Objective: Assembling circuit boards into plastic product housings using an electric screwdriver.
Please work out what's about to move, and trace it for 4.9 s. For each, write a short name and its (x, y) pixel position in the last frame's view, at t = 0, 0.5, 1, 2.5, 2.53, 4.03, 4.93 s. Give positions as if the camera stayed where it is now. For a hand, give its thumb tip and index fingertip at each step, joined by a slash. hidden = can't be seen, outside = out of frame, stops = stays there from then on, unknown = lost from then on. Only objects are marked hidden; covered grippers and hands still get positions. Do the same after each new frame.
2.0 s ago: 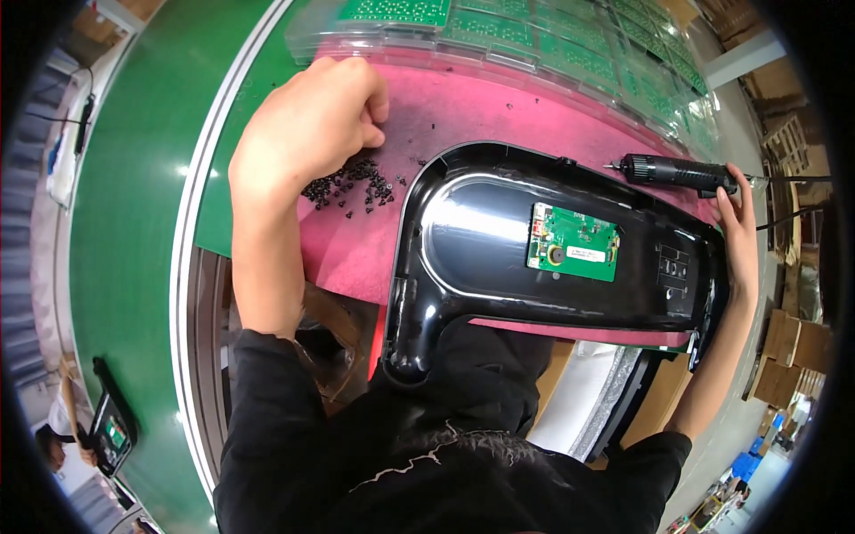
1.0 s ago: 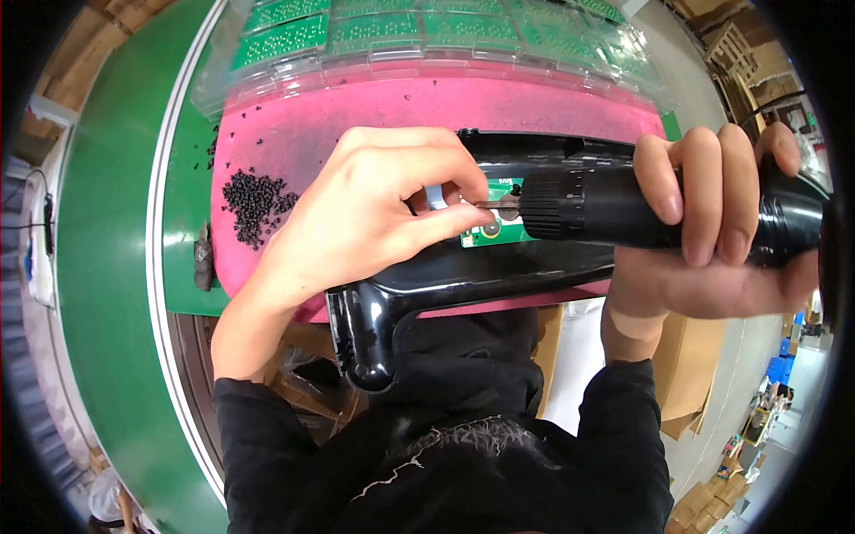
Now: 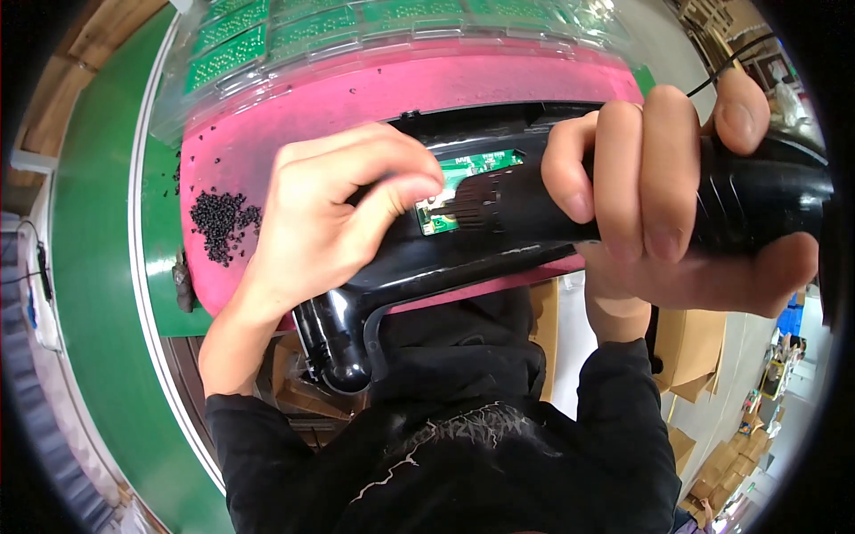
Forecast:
black electric screwdriver: (641, 198) (659, 113) (640, 89) (582, 157) (584, 159) (626, 128) (627, 171)
left hand: (424, 182)/(424, 171) (431, 223)/(428, 206) (429, 214)/(423, 202) (426, 189)/(421, 169) (426, 190)/(422, 170) (434, 192)/(423, 172) (423, 152)/(423, 138)
right hand: (803, 341)/(767, 120) (702, 108)/(623, 59) (628, 43)/(578, 42) (803, 298)/(700, 44) (803, 300)/(702, 47) (775, 143)/(646, 22) (720, 222)/(571, 115)

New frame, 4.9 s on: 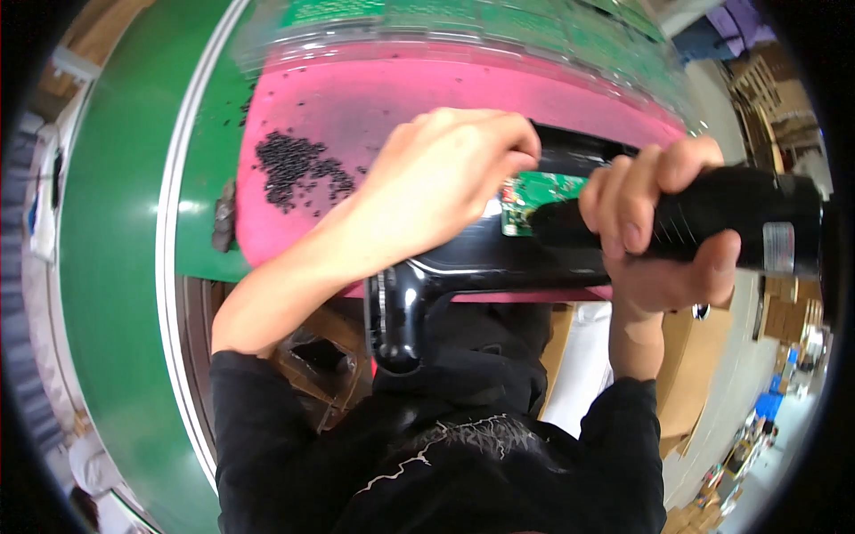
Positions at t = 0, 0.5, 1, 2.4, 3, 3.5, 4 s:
black electric screwdriver: (681, 216) (652, 206) (723, 241) (713, 230) (661, 125) (638, 120) (638, 120)
black plastic housing: (541, 220) (541, 220) (541, 220) (541, 220) (537, 214) (518, 9) hidden
green circuit board: (541, 200) (541, 200) (541, 200) (541, 200) (529, 208) (329, 142) hidden
left hand: (518, 159)/(518, 147) (516, 205)/(504, 188) (543, 223)/(545, 205) (485, 242)/(515, 187) (460, 152)/(462, 118) (201, 176)/(173, 150) (58, 256)/(69, 234)
right hand: (755, 251)/(666, 162) (698, 242)/(641, 157) (787, 294)/(762, 203) (714, 245)/(683, 172) (722, 182)/(708, 148) (680, 318)/(694, 325) (598, 335)/(600, 341)

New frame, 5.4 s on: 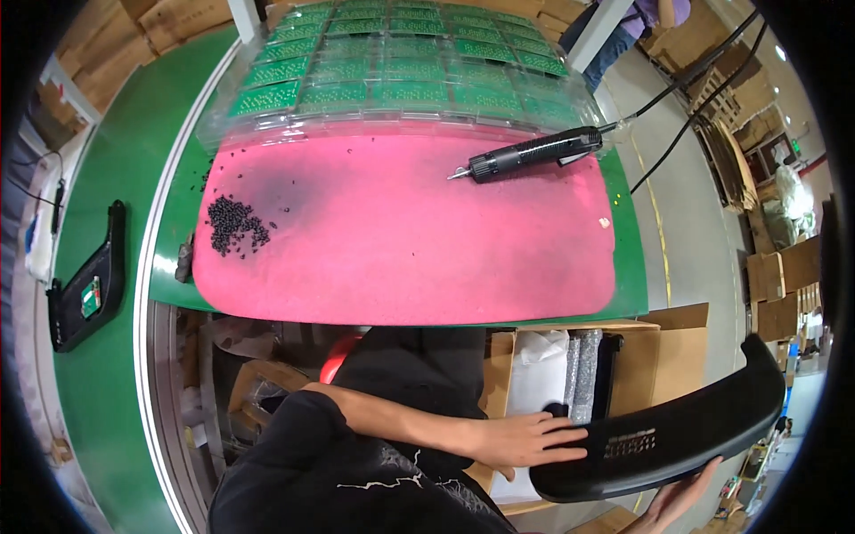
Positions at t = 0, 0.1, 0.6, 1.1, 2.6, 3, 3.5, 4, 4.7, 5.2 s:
black plastic housing: (661, 441) (654, 447) (478, 305) (444, 272) (415, 271) stops
green circuit board: hidden hidden hidden hidden (400, 332) (417, 279) (405, 245) (398, 248) stops
left hand: (509, 473)/(583, 449) (519, 478)/(584, 449) (331, 269)/(366, 238) (385, 209)/(384, 192) (346, 329)/(383, 321) (349, 291)/(393, 225) (347, 270)/(367, 210) (341, 273)/(355, 218) (343, 271)/(352, 221) (286, 190)/(287, 166)
right hand: (718, 460)/(711, 441) (738, 456)/(733, 432) (549, 366)/(531, 332) (506, 77)/(499, 57) (467, 311)/(457, 293) (483, 265)/(479, 251) (459, 269)/(456, 215) (452, 270)/(446, 216) (455, 270)/(448, 215) (530, 182)/(542, 134)

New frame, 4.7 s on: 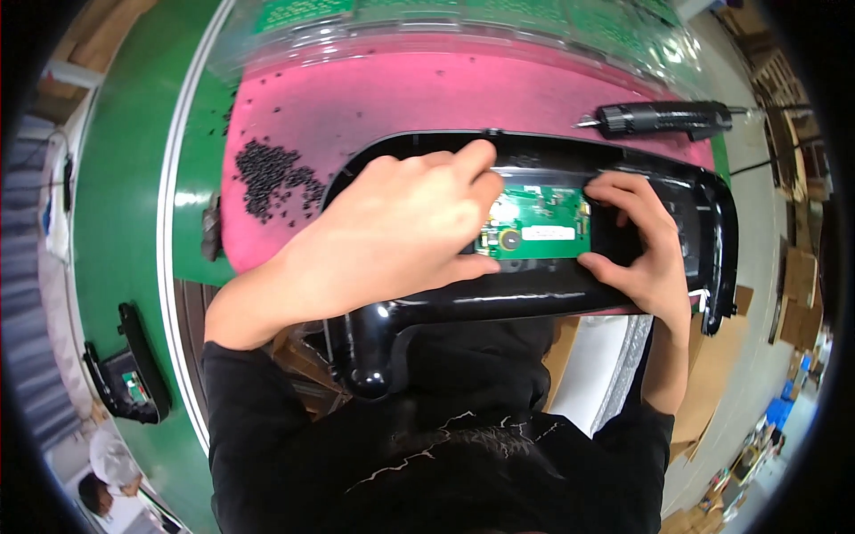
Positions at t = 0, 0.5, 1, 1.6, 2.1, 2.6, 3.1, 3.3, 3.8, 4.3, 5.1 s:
black electric screwdriver: (660, 119) (660, 119) (665, 93) (694, 196) (705, 276) (694, 286) (683, 280) (710, 280) (719, 228) (705, 208) (682, 302)
left hand: (466, 255)/(480, 190) (376, 143)/(377, 106) (319, 154)/(329, 142) (498, 201)/(516, 186) (508, 196)/(529, 180) (507, 218)/(513, 192) (487, 221)/(500, 202) (469, 180)/(484, 172) (483, 239)/(496, 222) (483, 225)/(500, 220) (519, 229)/(525, 212)
right hand: (591, 258)/(597, 194) (684, 178)/(704, 125) (711, 80)/(742, 84) (816, 229)/(777, 130) unknown

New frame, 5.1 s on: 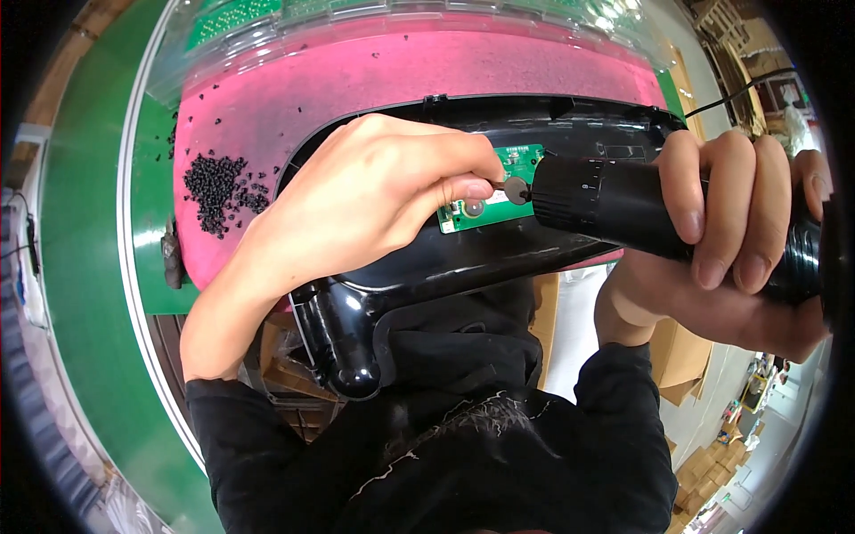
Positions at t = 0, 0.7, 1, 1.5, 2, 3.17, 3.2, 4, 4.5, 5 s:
black electric screwdriver: (675, 211) (639, 124) (615, 99) (627, 106) (663, 188) (657, 197) (656, 197) (708, 208) (695, 169) (695, 125)
left hand: (480, 189)/(482, 169) (437, 112)/(413, 120) (432, 121)/(408, 124) (428, 164)/(420, 154) (469, 180)/(474, 163) (450, 171)/(437, 150) (446, 176)/(436, 154) (460, 215)/(477, 153) (370, 62)/outside unknown
right hand: (794, 349)/(804, 195) (764, 190)/(626, 35) (719, 127)/(538, 12) (714, 112)/(553, 17) (810, 319)/(784, 150) (708, 330)/(560, 100) (732, 319)/(583, 87) (790, 304)/(746, 152) (760, 235)/(671, 117) (710, 129)/(626, 70)

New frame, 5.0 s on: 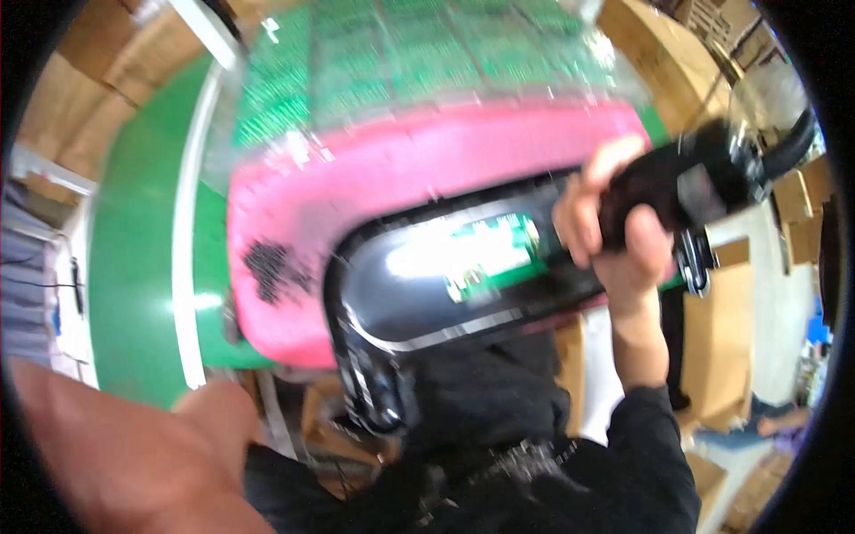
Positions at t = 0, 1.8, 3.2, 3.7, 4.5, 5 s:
black electric screwdriver: (668, 187) (569, 93) stops
black plastic housing: (488, 264) (276, 114) (89, 324) (107, 373) stops
green circuit board: (492, 256) (181, 232) hidden (116, 387) stops
black plastic housing: hidden (720, 406) (640, 350) (695, 339) (519, 246) (491, 232)
right hand: (645, 215)/(589, 167) (700, 303)/(735, 313) (644, 347)/(654, 341) (701, 362)/(705, 361) (626, 285)/(617, 292) (579, 38)/(564, 3)

